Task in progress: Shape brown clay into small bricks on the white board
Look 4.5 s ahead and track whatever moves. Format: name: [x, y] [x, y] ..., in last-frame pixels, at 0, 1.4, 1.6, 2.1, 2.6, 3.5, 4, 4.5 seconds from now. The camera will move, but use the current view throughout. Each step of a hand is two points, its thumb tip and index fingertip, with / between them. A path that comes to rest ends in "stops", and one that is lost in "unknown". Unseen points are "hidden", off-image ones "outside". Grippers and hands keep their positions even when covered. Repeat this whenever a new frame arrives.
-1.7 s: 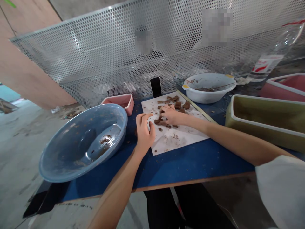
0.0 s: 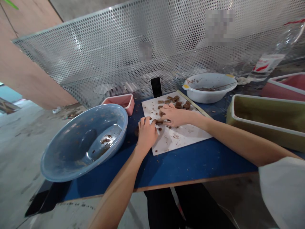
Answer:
brown clay lump: [159, 122] [159, 122] [159, 122] [158, 119] [177, 123] [186, 133] stops
left hand: [153, 128]/[156, 122] [149, 124]/[153, 119] [148, 123]/[152, 118] [149, 124]/[152, 119] stops
right hand: [163, 123]/[161, 123] [166, 120]/[167, 119] [159, 124]/[162, 119] [159, 122]/[160, 121] [172, 130]/[171, 128] [185, 136]/[183, 132] [183, 135]/[181, 137] [183, 135]/[181, 138]

